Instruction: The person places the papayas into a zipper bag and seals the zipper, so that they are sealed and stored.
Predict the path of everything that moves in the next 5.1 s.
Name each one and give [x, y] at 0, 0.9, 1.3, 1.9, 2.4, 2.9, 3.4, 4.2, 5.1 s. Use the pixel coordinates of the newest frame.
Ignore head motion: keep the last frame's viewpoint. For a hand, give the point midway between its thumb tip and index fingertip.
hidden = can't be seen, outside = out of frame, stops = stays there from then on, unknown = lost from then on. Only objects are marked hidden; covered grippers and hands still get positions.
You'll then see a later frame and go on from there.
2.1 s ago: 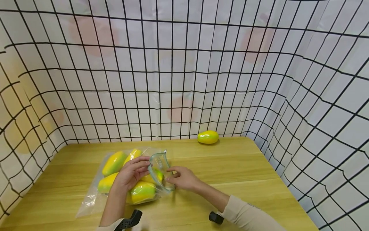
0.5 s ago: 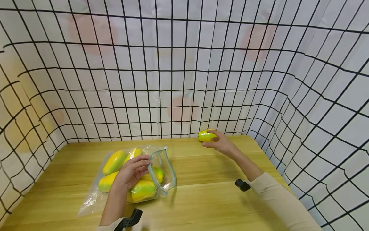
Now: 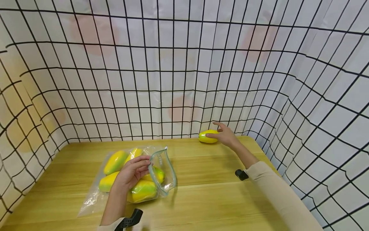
right hand: [212, 129] [217, 128] [216, 132] [214, 134] [213, 134] [214, 136] stops

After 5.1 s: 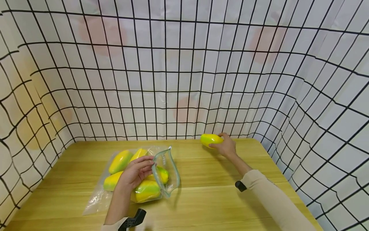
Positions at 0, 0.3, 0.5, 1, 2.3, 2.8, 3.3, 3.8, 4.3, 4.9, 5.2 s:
yellow-green papaya: [212, 141] [208, 142] [205, 143] [198, 145] [178, 163] [174, 164] [173, 164] [171, 163] [170, 162] [167, 161] [166, 161]
right hand: [217, 139] [214, 140] [211, 142] [203, 144] [184, 161] [180, 162] [181, 161] [179, 161] [179, 161] [176, 160] [175, 160]

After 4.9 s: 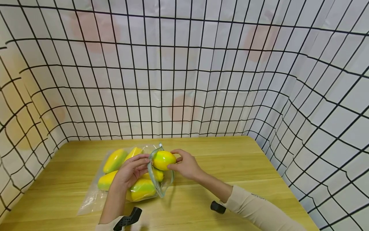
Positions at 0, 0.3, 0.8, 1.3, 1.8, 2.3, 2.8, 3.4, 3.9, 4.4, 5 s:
yellow-green papaya: [163, 160] [162, 159] [160, 158] [158, 157] [155, 157] [154, 157] [153, 156] [150, 154] stops
right hand: [172, 158] [171, 159] [168, 158] [166, 155] [165, 157] [164, 159] [165, 160] [162, 161] [162, 162] [163, 162] [163, 159]

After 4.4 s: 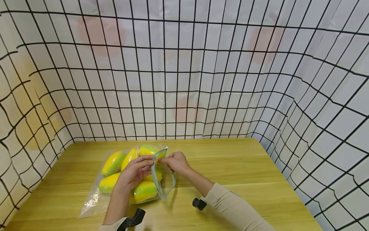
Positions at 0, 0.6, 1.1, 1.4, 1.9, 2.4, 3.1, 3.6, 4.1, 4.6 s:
yellow-green papaya: [152, 153] [152, 153] [159, 158] stops
left hand: [156, 159] [157, 159] [164, 161] [167, 160] [171, 162] [174, 166] [178, 163] [180, 143] [177, 140] [175, 145]
right hand: [166, 163] [166, 160] [176, 157] [182, 157] [187, 158] stops

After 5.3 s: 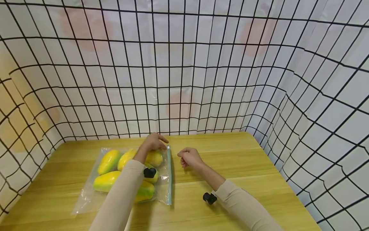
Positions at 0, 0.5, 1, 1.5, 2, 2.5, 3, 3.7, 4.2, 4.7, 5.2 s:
left hand: [170, 146] [168, 146] [169, 144] [169, 143] [169, 143] [168, 142] [167, 139] [166, 137] [167, 137] [165, 136] [164, 135]
right hand: [181, 154] [175, 148] [172, 145] [171, 146] [171, 146] [171, 149] [171, 157] [174, 171] [176, 180] [178, 190] [179, 194]

